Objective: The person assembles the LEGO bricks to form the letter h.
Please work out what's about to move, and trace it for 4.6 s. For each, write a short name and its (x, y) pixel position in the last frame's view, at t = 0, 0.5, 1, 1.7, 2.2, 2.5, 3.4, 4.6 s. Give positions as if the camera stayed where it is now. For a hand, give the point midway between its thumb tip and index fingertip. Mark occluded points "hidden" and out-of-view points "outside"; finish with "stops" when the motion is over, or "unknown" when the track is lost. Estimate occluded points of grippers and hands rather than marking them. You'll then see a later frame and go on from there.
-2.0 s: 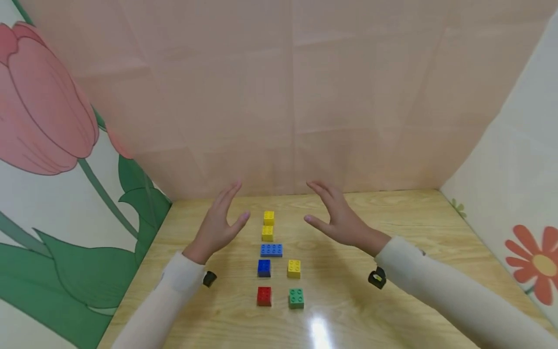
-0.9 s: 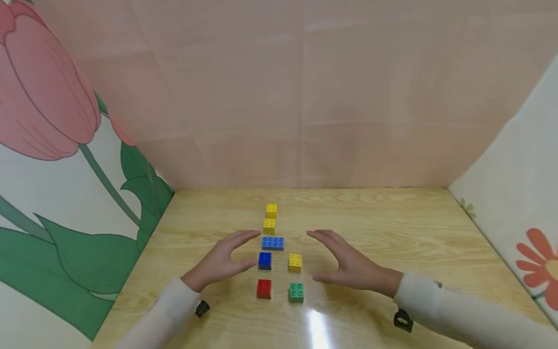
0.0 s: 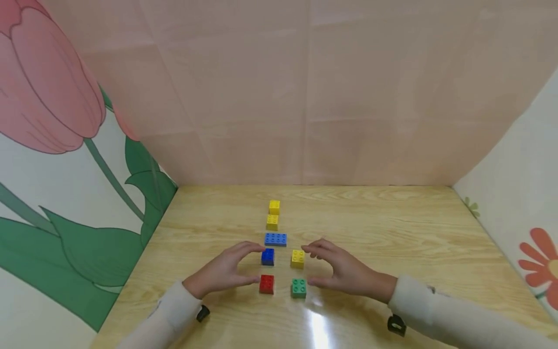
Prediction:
red square LEGO brick: (267, 284) (267, 284) (267, 284) (267, 283) (271, 283) (272, 283) (276, 287) (279, 290)
green square LEGO brick: (298, 288) (298, 288) (298, 288) (299, 286) (298, 283) (297, 280) (281, 274) (279, 278)
left hand: (274, 264) (276, 273) (277, 280) (277, 282) (280, 283) (281, 282) (283, 282) (286, 285)
right hand: (316, 266) (313, 279) (311, 287) (310, 287) (311, 284) (308, 281) (294, 276) (291, 280)

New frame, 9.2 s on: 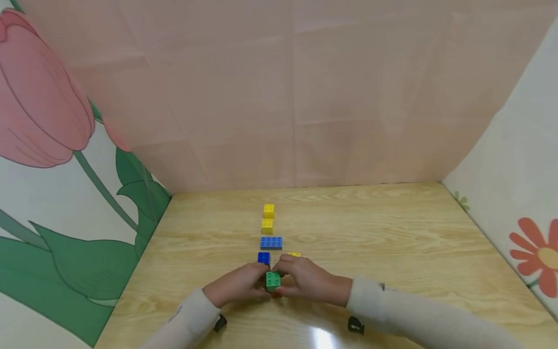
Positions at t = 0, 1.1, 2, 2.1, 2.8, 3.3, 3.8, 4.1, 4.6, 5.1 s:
red square LEGO brick: (276, 294) (276, 294) (274, 295) (274, 295) (272, 297) (269, 297) (261, 296) (251, 292) (237, 284) (226, 281)
green square LEGO brick: (273, 280) (273, 280) (273, 281) (272, 282) (270, 284) (267, 285) (257, 283) (247, 279) (233, 274) (221, 271)
left hand: (282, 290) (283, 288) (282, 289) (281, 290) (278, 292) (275, 292) (266, 291) (257, 288) (243, 282) (230, 279)
right hand: (282, 285) (282, 283) (283, 284) (283, 284) (287, 281) (290, 277) (295, 271) (296, 269) (303, 259) (303, 257)

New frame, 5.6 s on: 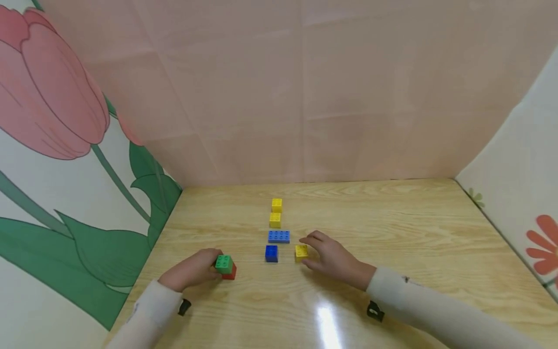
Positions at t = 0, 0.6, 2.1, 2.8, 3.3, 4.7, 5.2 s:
left hand: (232, 272) (234, 261) (282, 253) (282, 252) (282, 254) (283, 260) (286, 262)

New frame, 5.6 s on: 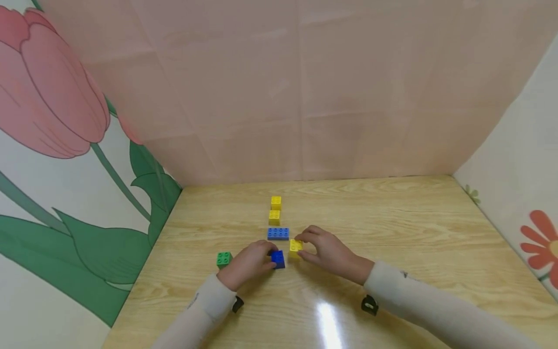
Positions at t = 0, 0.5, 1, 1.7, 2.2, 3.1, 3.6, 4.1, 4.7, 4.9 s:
dark blue square LEGO brick: (278, 259) (281, 261) (285, 261) (286, 263) stops
right hand: (307, 248) (302, 250) (301, 249) (298, 250) stops

